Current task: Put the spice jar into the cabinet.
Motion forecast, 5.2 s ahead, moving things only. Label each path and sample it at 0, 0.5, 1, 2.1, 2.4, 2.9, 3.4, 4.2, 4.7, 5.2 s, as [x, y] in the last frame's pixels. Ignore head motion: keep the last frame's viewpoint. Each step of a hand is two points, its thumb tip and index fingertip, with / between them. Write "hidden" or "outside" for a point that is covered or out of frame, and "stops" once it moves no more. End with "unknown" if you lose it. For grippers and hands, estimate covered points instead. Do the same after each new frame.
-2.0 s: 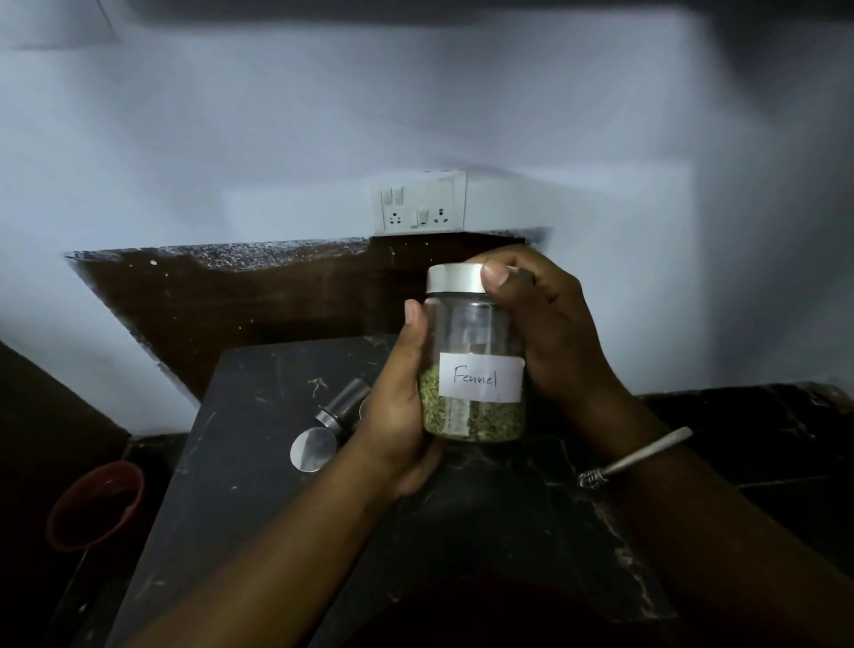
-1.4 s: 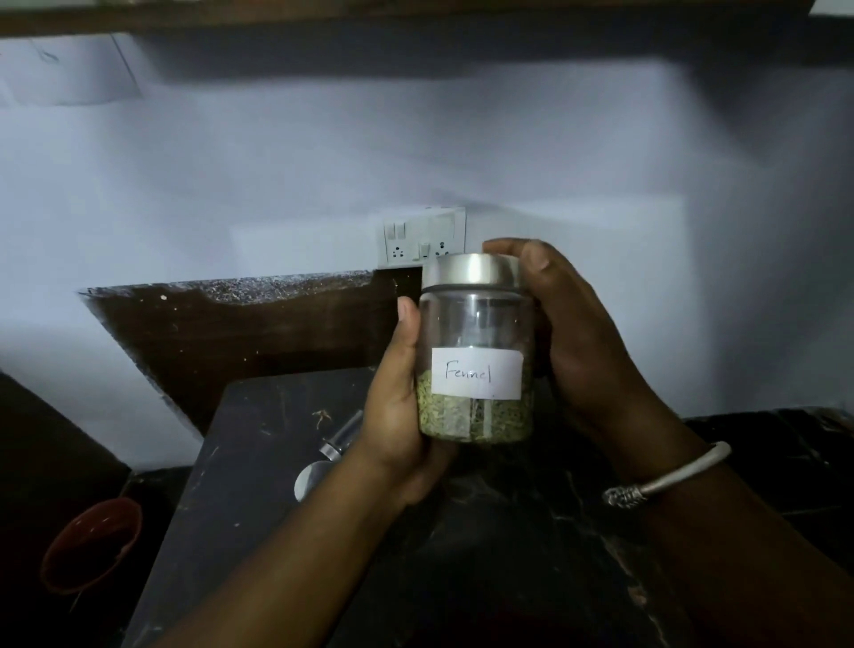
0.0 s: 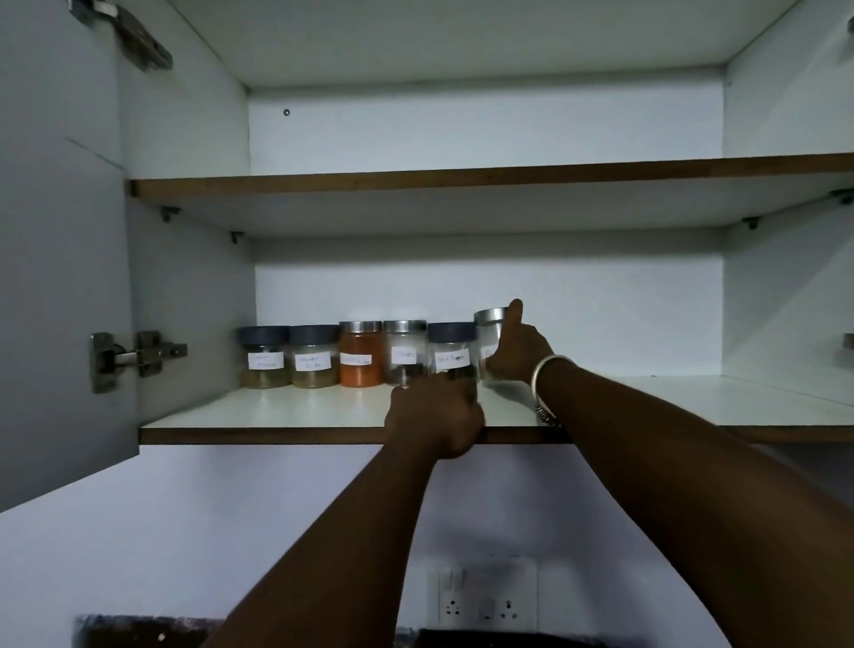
cinnamon jar with silver lid: outside outside outside outside outside outside outside outside outside [681, 586]
left hand: [479, 402]/[470, 401] [475, 399]/[471, 395] [477, 400]/[478, 386] outside outside outside outside outside outside [641, 451]/[591, 393]
right hand: [487, 363]/[513, 307] [492, 373]/[527, 309] [468, 396]/[498, 391] outside outside outside outside outside outside [609, 609]/[690, 404]

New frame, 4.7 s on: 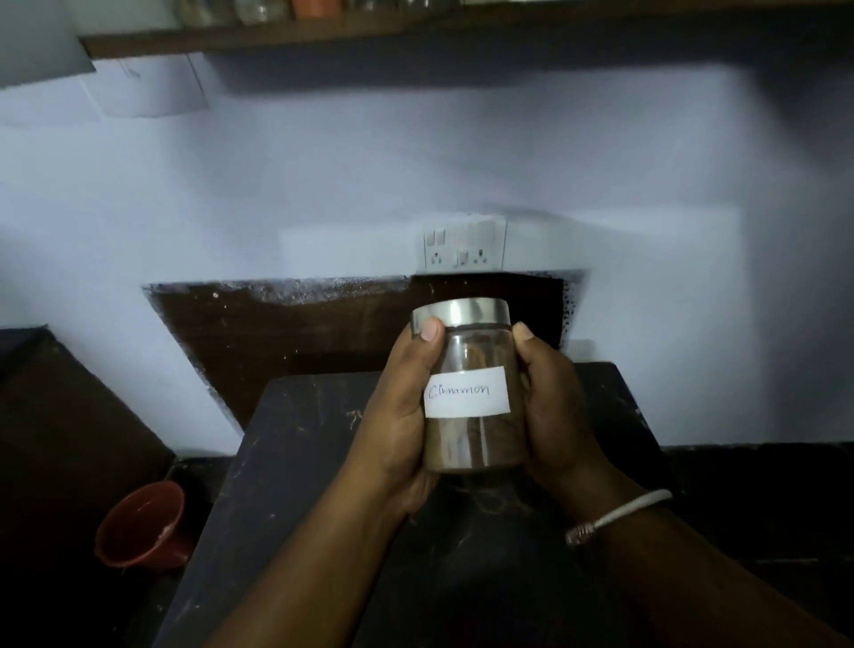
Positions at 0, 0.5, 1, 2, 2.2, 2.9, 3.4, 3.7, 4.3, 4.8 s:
cinnamon jar with silver lid: [470, 386] outside outside outside outside stops
left hand: [451, 324]/[470, 326] outside outside outside outside outside outside outside [392, 355]/[398, 346] [393, 486]/[401, 470]
right hand: [510, 325]/[463, 329] outside outside outside outside outside outside outside [443, 388]/[447, 357] [407, 472]/[407, 436]

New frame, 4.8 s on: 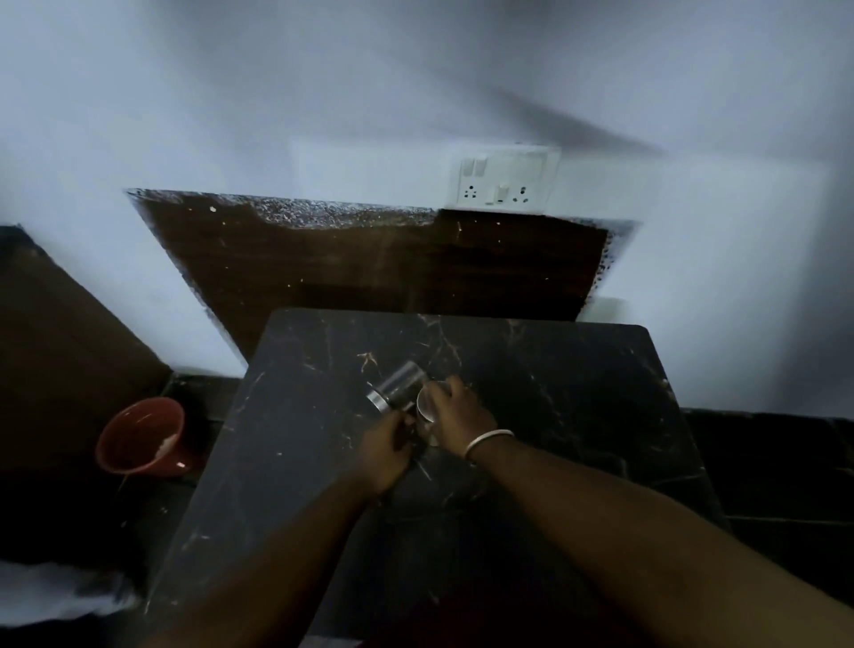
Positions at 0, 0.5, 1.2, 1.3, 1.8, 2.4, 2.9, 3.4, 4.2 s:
cinnamon jar with silver lid: [432, 412] [462, 398] [577, 397] [590, 400] [570, 377] [578, 372] [602, 357] hidden outside
left hand: [412, 442]/[422, 427] [435, 339]/[458, 332] [561, 301]/[543, 298] [529, 278]/[552, 290] [507, 291]/[581, 313] [542, 291]/[558, 292] [583, 265]/[578, 266] unknown
right hand: [426, 428]/[427, 389] [458, 370]/[469, 323] [531, 370]/[570, 269] [559, 359]/[580, 261] [608, 338]/[590, 277] [625, 321]/[608, 268] [649, 311]/[645, 248] unknown

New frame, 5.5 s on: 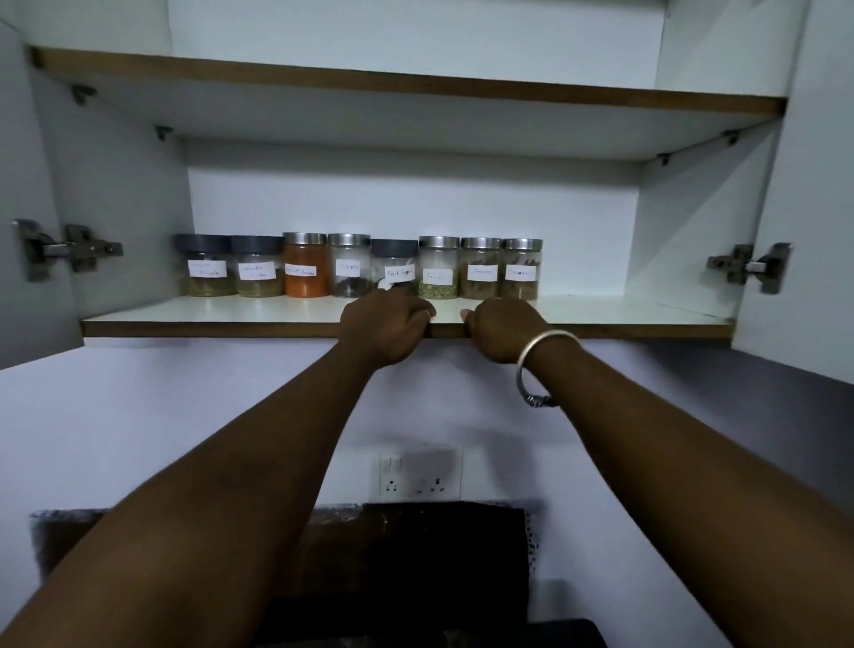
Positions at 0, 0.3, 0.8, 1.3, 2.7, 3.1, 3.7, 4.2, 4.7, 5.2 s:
black pepper jar with silver lid: hidden outside outside outside hidden outside [558, 621] [584, 239] [558, 269] [563, 267]
left hand: [425, 303]/[431, 314] [386, 404]/[412, 384] outside outside unknown
right hand: [467, 307]/[479, 323] [408, 414]/[396, 399] outside outside unknown

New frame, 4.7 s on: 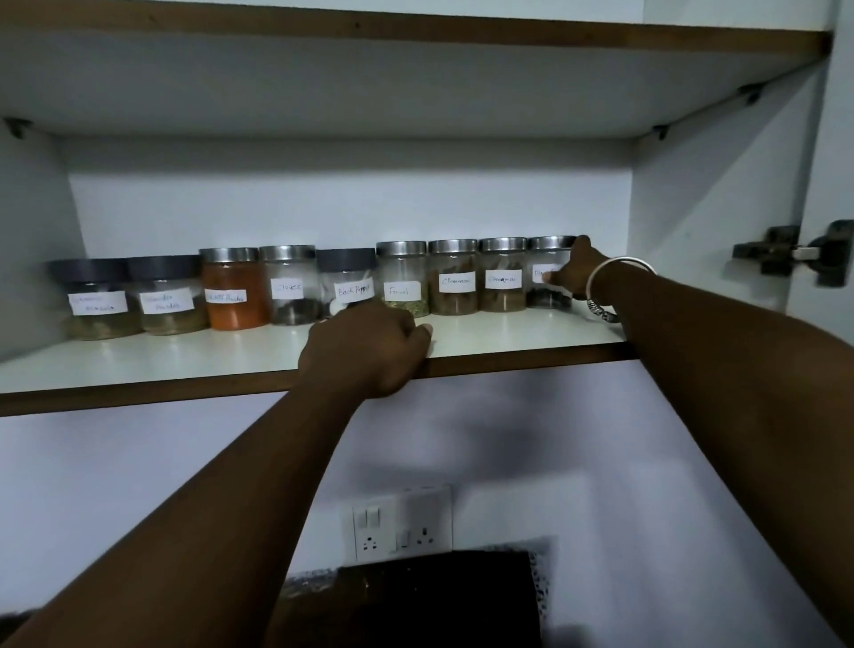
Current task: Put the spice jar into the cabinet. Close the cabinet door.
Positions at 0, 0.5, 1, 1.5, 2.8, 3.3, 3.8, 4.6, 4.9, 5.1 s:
left hand: [426, 322]/[412, 339] [418, 325]/[405, 343] [361, 339]/[388, 335] unknown
right hand: [544, 277]/[571, 249] [552, 311]/[576, 301] [399, 322]/[433, 320] unknown

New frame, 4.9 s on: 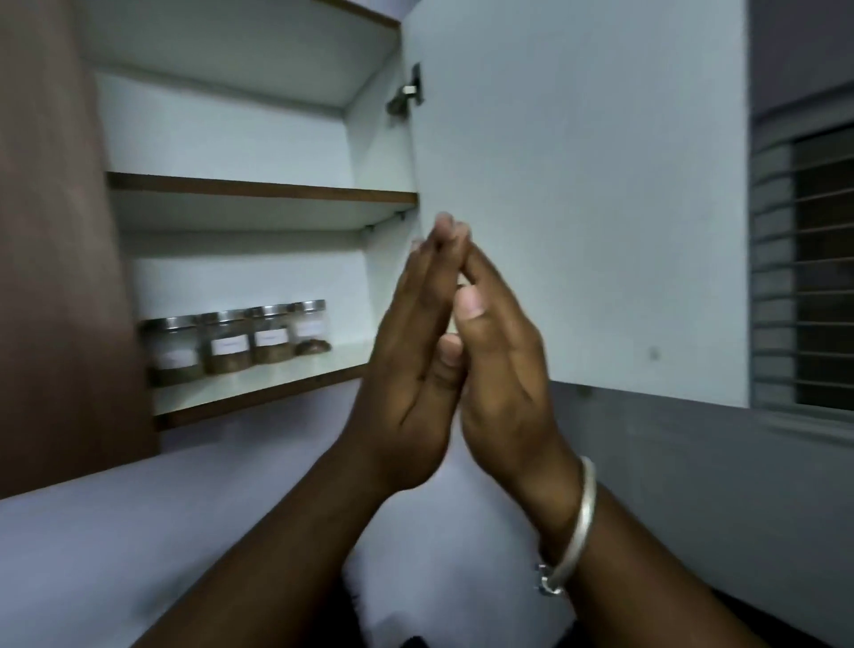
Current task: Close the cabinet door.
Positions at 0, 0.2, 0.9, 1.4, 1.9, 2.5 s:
wooden cabinet door with white inside: [580, 194] [580, 194] [592, 172] [320, 225] [303, 214] [289, 216]
left hand: [466, 312]/[460, 238] [669, 281]/[638, 208] [708, 309]/[673, 245] [234, 385]/[260, 355] outside/[65, 444] [1, 438]/[63, 453]
right hand: [461, 290]/[448, 236] [686, 242]/[679, 187] [722, 281]/[700, 247] [284, 352]/[304, 276] [152, 361]/[166, 299] [113, 387]/[164, 310]

